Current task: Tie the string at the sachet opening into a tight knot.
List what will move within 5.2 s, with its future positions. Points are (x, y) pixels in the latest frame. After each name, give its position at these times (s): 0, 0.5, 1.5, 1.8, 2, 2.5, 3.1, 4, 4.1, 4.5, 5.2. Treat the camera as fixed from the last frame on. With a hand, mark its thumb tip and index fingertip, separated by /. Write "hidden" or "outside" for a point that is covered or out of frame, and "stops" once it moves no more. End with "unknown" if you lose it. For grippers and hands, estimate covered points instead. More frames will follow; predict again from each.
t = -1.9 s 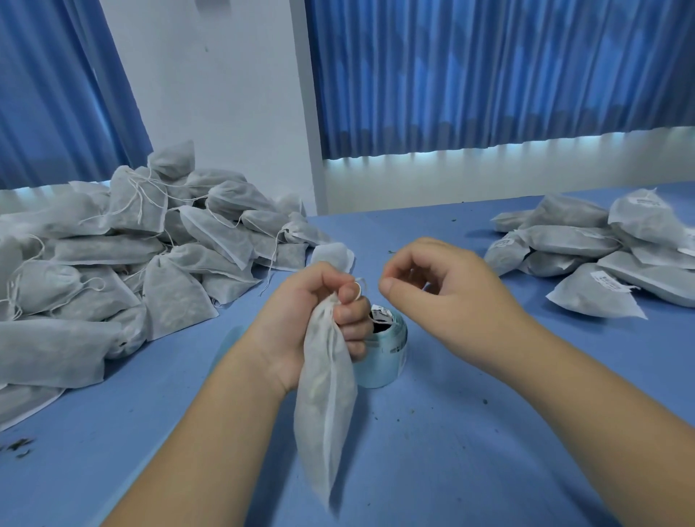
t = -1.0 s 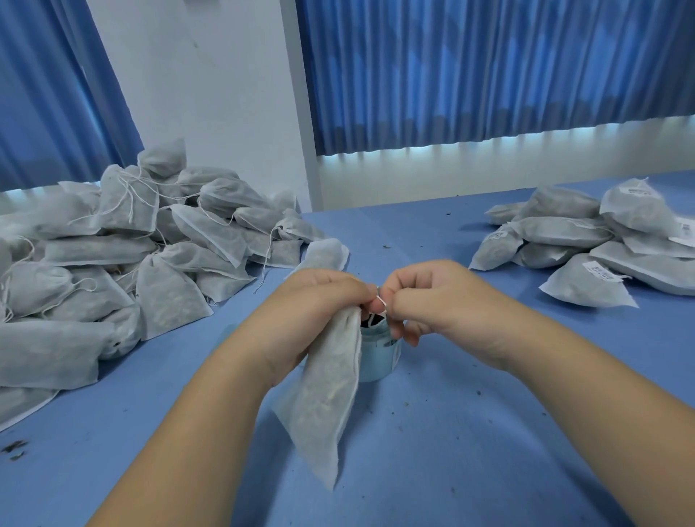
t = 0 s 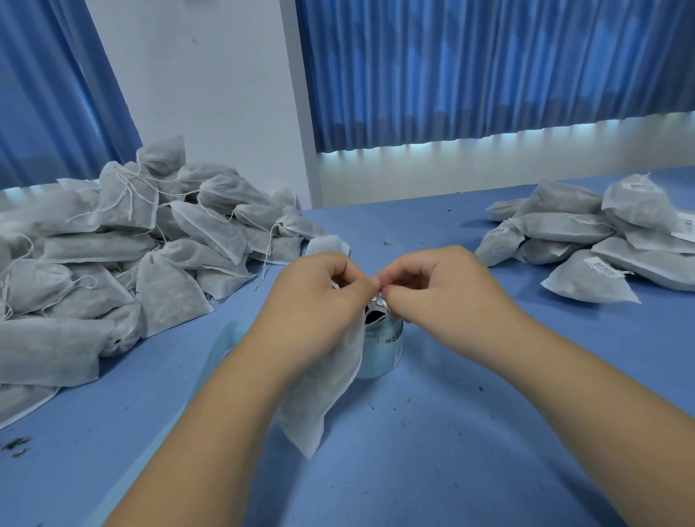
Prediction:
white drawstring sachet: (324, 378) (319, 374) (324, 377) (307, 376) (310, 377) (296, 367) (337, 386) (341, 298) (332, 293) (347, 368) (344, 367)
roll of labels on light blue backing: (378, 340) (378, 340) (378, 340) (378, 340) (378, 340) (378, 340) (378, 340) (378, 340) (378, 340) (397, 357) (392, 364)
left hand: (375, 275)/(363, 300) (370, 272)/(372, 294) (377, 277)/(379, 295) (371, 281)/(368, 302) (374, 282)/(371, 302) (350, 274)/(345, 294) (389, 346)/(359, 351) (347, 277)/(353, 275) (336, 275)/(338, 272) (364, 342)/(375, 341) (358, 345)/(372, 337)
right hand: (387, 293)/(368, 296) (379, 291)/(378, 306) (379, 284)/(377, 297) (390, 266)/(400, 271) (397, 258)/(398, 264) (401, 263)/(422, 280) (436, 230)/(468, 237) (380, 281)/(357, 281) (399, 271)/(384, 270) (408, 336)/(392, 330) (401, 349)/(394, 365)

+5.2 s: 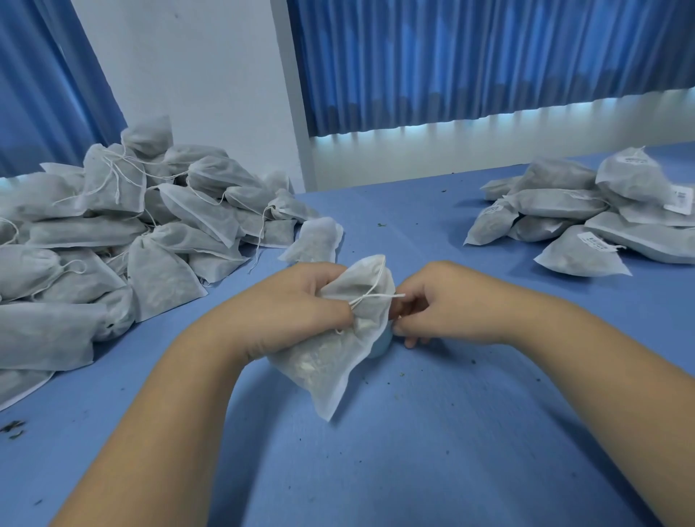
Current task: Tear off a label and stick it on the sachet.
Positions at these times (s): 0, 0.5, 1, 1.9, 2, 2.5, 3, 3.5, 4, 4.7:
white drawstring sachet: (337, 342) (345, 359) (353, 375) (332, 316) (340, 310) (372, 330) (359, 310) (348, 305) (364, 280) (394, 288)
small white barcode label: hidden hidden hidden (425, 241) (431, 201) (384, 225) (380, 234) (376, 243) (372, 250) (397, 251)
roll of labels on light blue backing: (383, 337) (379, 314) (375, 293) (380, 326) stops
left hand: (350, 320)/(365, 313) (359, 330)/(388, 324) (368, 348)/(377, 340) (348, 300)/(351, 299) (356, 287)/(373, 287) (390, 306)/(398, 293) (370, 289)/(404, 276) (357, 286)/(391, 267) (378, 255)/(390, 251) (404, 257)/(403, 253)
right hand: (394, 325)/(387, 340) (391, 321)/(390, 297) (404, 318)/(400, 299) (432, 262)/(432, 235) (432, 227)/(438, 200) (386, 252)/(389, 238) (401, 247)/(386, 245) (393, 273)/(356, 279) (384, 228)/(388, 213) (396, 220)/(389, 253)

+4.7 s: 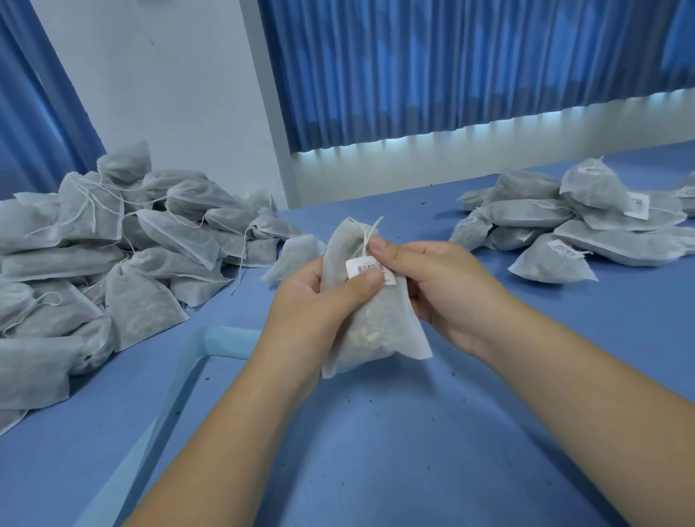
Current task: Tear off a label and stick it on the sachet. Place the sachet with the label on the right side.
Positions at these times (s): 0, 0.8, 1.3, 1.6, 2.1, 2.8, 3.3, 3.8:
white drawstring sachet: (369, 306) (487, 163) hidden hidden hidden hidden hidden hidden
small white barcode label: (370, 271) (506, 142) hidden hidden hidden hidden hidden hidden
roll of labels on light blue backing: (355, 346) (355, 346) (355, 346) (348, 338) (350, 318) (329, 321) stops
left hand: (377, 276)/(377, 271) (392, 235)/(396, 224) (364, 271)/(356, 290) (367, 331)/(336, 329) (297, 335)/(289, 347) (204, 377)/(189, 389) (228, 331)/(251, 325) (129, 307)/(136, 292)
right hand: (368, 241)/(363, 272) (491, 162)/(489, 162) (403, 241)/(398, 239) (365, 294)/(322, 299) (374, 315)/(347, 314) (337, 350)/(337, 316) (313, 315)/(316, 297) (172, 320)/(181, 310)

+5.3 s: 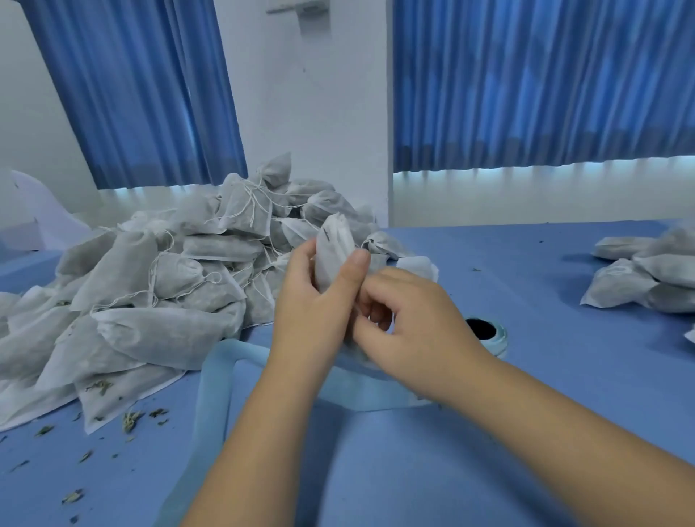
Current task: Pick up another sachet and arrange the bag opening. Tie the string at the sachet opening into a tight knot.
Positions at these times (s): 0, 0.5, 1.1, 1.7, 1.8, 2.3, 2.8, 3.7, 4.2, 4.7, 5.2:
white drawstring sachet: (341, 266) (453, 356) (414, 404) (434, 423) (432, 417) (440, 448) (461, 446) (441, 449) (441, 445) (417, 437) (420, 435)
left hand: (361, 250)/(345, 244) (491, 320)/(500, 330) (519, 309)/(514, 334) (502, 290)/(533, 312) (482, 283)/(516, 300) (537, 333)/(549, 371) (511, 318)/(510, 340) (511, 338)/(502, 353) (526, 320)/(507, 353) (512, 327)/(500, 356) (505, 317)/(499, 347)
right hand: (353, 313)/(372, 322) (511, 293)/(522, 246) (505, 316)/(504, 333) (502, 315)/(497, 332) (498, 326)/(493, 342) (515, 320)/(516, 334) (508, 319)/(516, 341) (539, 353)/(539, 363) (498, 351)/(511, 336) (501, 344)/(496, 352) (496, 347)/(497, 362)

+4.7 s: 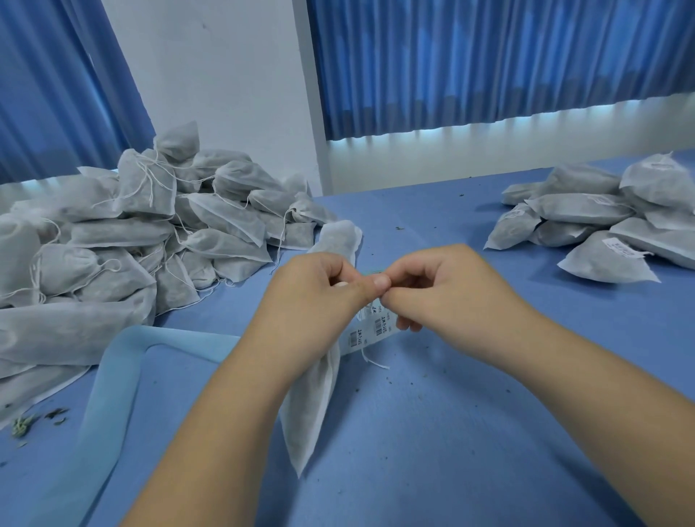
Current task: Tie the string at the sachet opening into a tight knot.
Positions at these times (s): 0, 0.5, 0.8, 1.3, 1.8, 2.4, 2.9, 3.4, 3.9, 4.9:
white drawstring sachet: (311, 389) (314, 386) (314, 391) (322, 388) (326, 390) (330, 392) (339, 392) (345, 390) (345, 388) (309, 370)
left hand: (387, 275)/(372, 302) (381, 266)/(375, 294) (381, 262)/(370, 300) (379, 255)/(380, 287) (378, 256)/(375, 296) (378, 260)/(370, 292) (377, 252)/(366, 293) (377, 247)/(374, 287) (379, 248)/(381, 283) (377, 262)/(381, 279)
right hand: (380, 292)/(372, 299) (374, 294)/(375, 308) (373, 291)/(377, 299) (374, 289)/(384, 292) (370, 297)/(372, 301) (380, 283)/(390, 290) (379, 284)/(380, 290) (370, 276)/(380, 287) (385, 274)/(382, 286) (412, 267)/(436, 257)

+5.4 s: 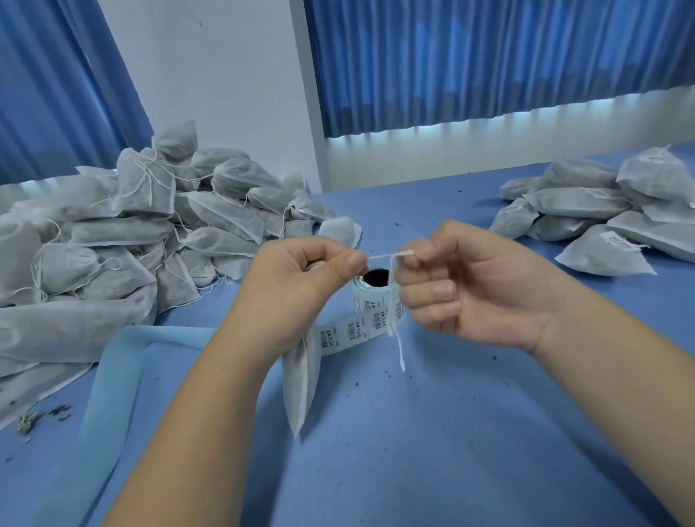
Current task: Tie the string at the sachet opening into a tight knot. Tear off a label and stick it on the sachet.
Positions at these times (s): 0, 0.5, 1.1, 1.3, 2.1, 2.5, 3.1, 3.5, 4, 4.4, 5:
white drawstring sachet: (302, 361) (298, 385) (296, 387) (296, 387) (296, 385) (305, 384) (304, 384) (306, 377) (309, 380) (315, 373) (368, 304)
left hand: (370, 255)/(368, 274) (405, 281)/(401, 279) (389, 286)/(392, 300) (392, 287)/(393, 299) (374, 278)/(376, 294) (370, 275)/(371, 289) (383, 282)/(382, 296) (368, 276)/(369, 290) (374, 278)/(374, 293) (392, 289)/(386, 283) (345, 246)/(380, 263)
right hand: (415, 260)/(424, 260) (393, 296)/(399, 301) (395, 278)/(398, 289) (385, 291)/(388, 297) (392, 267)/(407, 282) (394, 285)/(407, 301) (394, 277)/(409, 278) (406, 297)/(423, 300) (397, 270)/(431, 272) (424, 237)/(454, 240) (388, 274)/(390, 278)

